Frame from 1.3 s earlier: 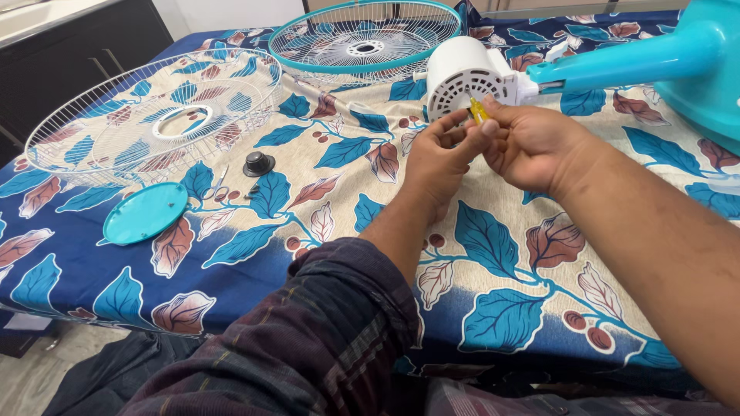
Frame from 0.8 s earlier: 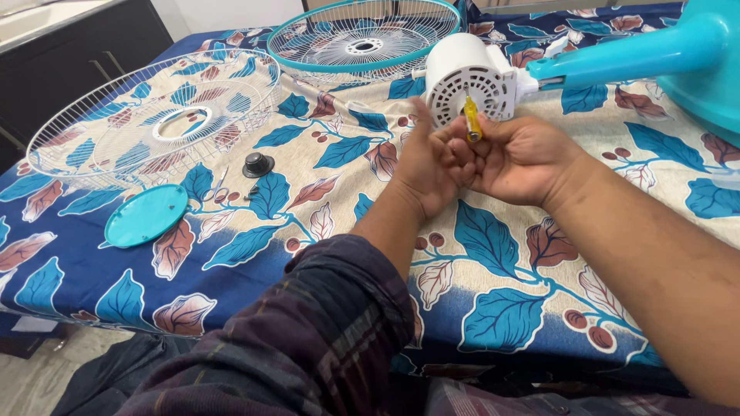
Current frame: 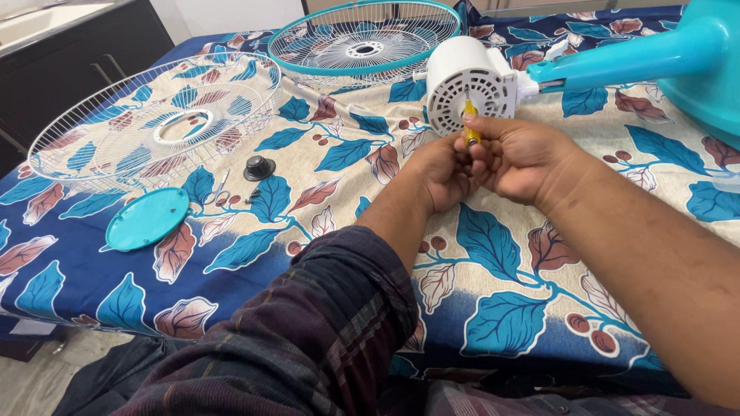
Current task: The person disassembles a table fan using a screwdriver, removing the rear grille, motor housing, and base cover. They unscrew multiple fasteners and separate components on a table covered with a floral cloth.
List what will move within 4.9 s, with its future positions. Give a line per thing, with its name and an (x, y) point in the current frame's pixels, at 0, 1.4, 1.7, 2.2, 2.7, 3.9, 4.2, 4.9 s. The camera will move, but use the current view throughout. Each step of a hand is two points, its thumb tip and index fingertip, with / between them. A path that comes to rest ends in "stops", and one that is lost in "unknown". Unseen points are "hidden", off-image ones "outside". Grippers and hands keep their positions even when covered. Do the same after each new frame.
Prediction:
yellow screwdriver: (471, 118) (484, 133) (481, 127) (476, 120) (478, 114) (485, 115) (481, 107) (480, 110)
left hand: (471, 124)/(478, 139) (484, 113)/(477, 125) (477, 106)/(478, 120) (463, 108)/(469, 128) (469, 122)/(477, 130) (469, 118)/(486, 126) (447, 106)/(479, 116) (495, 126)/(494, 134)
right hand: (472, 117)/(469, 130) (480, 135)/(499, 127) (491, 117)/(479, 138) (492, 129)/(475, 136) (497, 126)/(478, 128) (477, 102)/(481, 116) (482, 88)/(474, 112) (499, 112)/(467, 116)

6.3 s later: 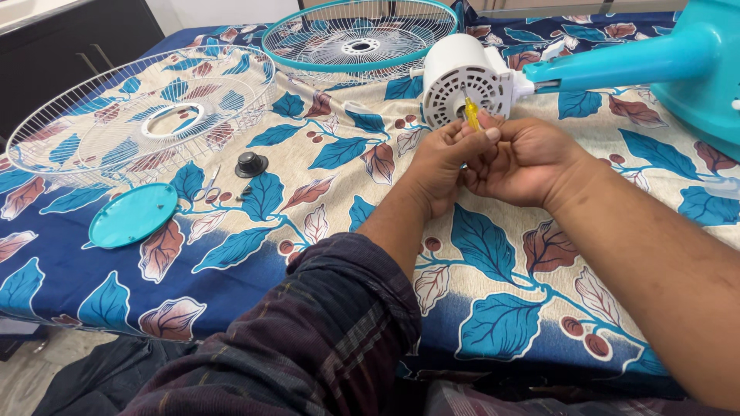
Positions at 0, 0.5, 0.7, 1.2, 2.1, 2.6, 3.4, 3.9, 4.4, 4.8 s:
left hand: (491, 137)/(490, 127) (490, 126)/(486, 135) (485, 125)/(485, 128) (487, 135)/(487, 120) (491, 139)/(487, 121) (490, 134)/(484, 122) (489, 134)/(484, 122) (449, 117)/(468, 118) (460, 121)/(467, 127) (459, 123)/(466, 128)
right hand: (486, 121)/(472, 124) (500, 100)/(466, 126) (489, 114)/(469, 119) (477, 108)/(468, 124) (483, 102)/(473, 120) (488, 101)/(476, 124) (488, 112)/(472, 128) (483, 99)/(473, 116) (472, 108)/(479, 119) (489, 97)/(466, 113)

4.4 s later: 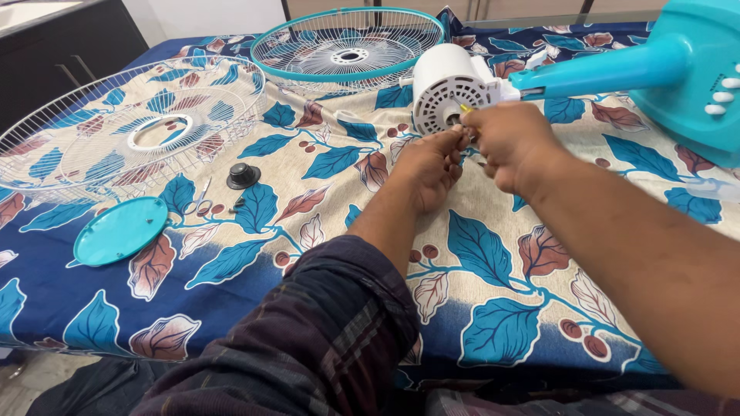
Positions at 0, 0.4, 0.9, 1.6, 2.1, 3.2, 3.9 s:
yellow screwdriver: (466, 110) (477, 115) (467, 113) (512, 87) (515, 102) (519, 102) (508, 116)
left hand: (457, 128)/(464, 133) (456, 130)/(463, 135) (461, 131)/(467, 139) (456, 130)/(451, 138) (454, 95)/(453, 91) (457, 99)/(450, 94) (284, 178)/(281, 179)
right hand: (469, 115)/(475, 126) (485, 105)/(463, 120) (465, 121)/(480, 137) (510, 101)/(524, 105) (516, 117)/(522, 126) (519, 116)/(522, 127) (510, 132)/(515, 140)

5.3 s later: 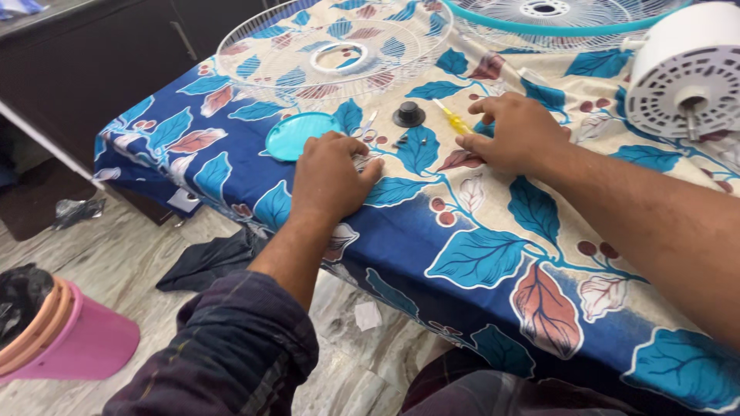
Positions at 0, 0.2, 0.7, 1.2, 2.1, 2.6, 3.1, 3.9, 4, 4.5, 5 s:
white vented motor cover: (688, 95) (688, 95) (688, 95) (705, 89) (702, 95) (684, 92) (694, 82) (692, 83) (696, 83) (686, 80) (702, 84)
turquoise table fan body with white motor: (711, 52) (711, 52) (711, 52) (711, 52) outside outside outside outside outside outside outside
left hand: (379, 165)/(365, 155) (380, 162)/(366, 150) (479, 114)/(462, 109) (712, 82)/outside (715, 84)/outside (642, 101)/(629, 87) (655, 95)/(641, 106) (677, 102)/(643, 105) (679, 101)/(644, 104) (664, 95)/(628, 102) (681, 103)/(639, 111)
right hand: (461, 140)/(473, 107) (508, 130)/(520, 102) outside (724, 113)/outside (703, 124)/outside (732, 114)/outside outside (694, 114)/(686, 106) (694, 113)/(685, 105) (722, 108)/(739, 109) (713, 117)/outside

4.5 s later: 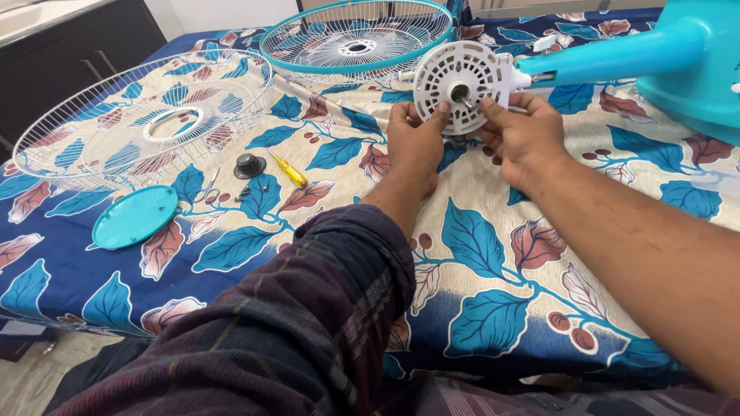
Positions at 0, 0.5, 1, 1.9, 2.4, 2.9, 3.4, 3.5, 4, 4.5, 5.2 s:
white vented motor cover: (460, 88) (470, 89) (470, 97) (476, 105) (475, 104) (474, 94) (466, 93) (469, 92) (469, 90) (476, 89) (483, 98)
turquoise table fan body with white motor: (598, 60) (608, 58) (611, 60) (609, 64) (613, 61) (609, 60) (608, 62) (605, 64) (607, 61) stops
left hand: (446, 104)/(426, 114) (458, 107)/(435, 119) (446, 87)/(426, 91) (466, 98)/(435, 82) (470, 104)/(440, 83) (466, 127)/(433, 116) (471, 116)/(425, 122) (472, 116)/(428, 123) (472, 114)/(428, 116) (469, 109)/(442, 116) (462, 103)/(432, 102)
right hand: (487, 104)/(500, 101) (484, 112)/(506, 103) (481, 113)/(507, 108) (477, 124)/(504, 116) (484, 118)/(507, 112) (492, 115)/(515, 103) (501, 102)/(497, 100) (502, 98)/(499, 97) (490, 108)/(504, 104) (497, 107)/(509, 98) (500, 102)/(494, 86)

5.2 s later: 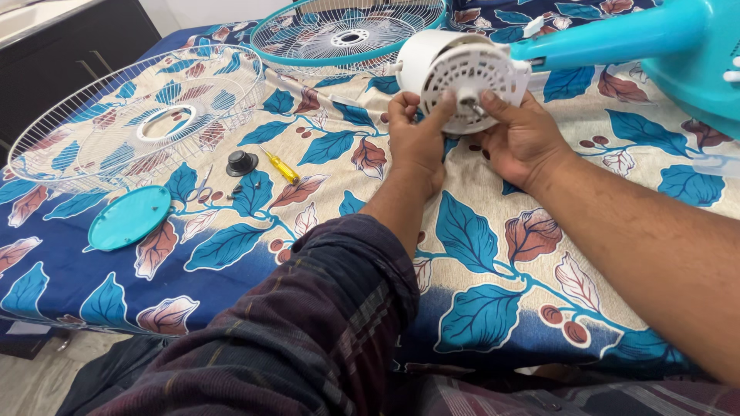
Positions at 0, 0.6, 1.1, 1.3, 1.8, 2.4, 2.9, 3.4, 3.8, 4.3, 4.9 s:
white vented motor cover: (471, 90) (471, 109) (484, 123) (492, 132) (472, 136) (275, 167) (166, 211) (189, 203) (177, 223) (179, 229) (160, 210)
turquoise table fan body with white motor: (594, 44) (593, 45) (595, 46) (594, 46) (598, 49) (436, 84) (436, 84) (436, 84) (436, 84) (436, 84) (589, 49)
left hand: (450, 95)/(419, 96) (424, 102)/(425, 96) (423, 95)/(425, 92) (418, 90)/(420, 88) (392, 83)/(400, 101) (243, 168)/(247, 151) (181, 249)/(182, 231) (164, 250)/(165, 242) (150, 278)/(164, 260) (216, 223)/(212, 210) (480, 140)/(406, 73)
right hand: (487, 93)/(481, 77) (517, 66)/(479, 80) (525, 73)/(485, 75) (535, 77)/(512, 84) (511, 72)/(482, 83) (314, 138)/(322, 139) (286, 201)/(291, 168) (282, 203)/(285, 167) (284, 204)/(290, 168) (340, 156)/(348, 144) (524, 99)/(537, 96)

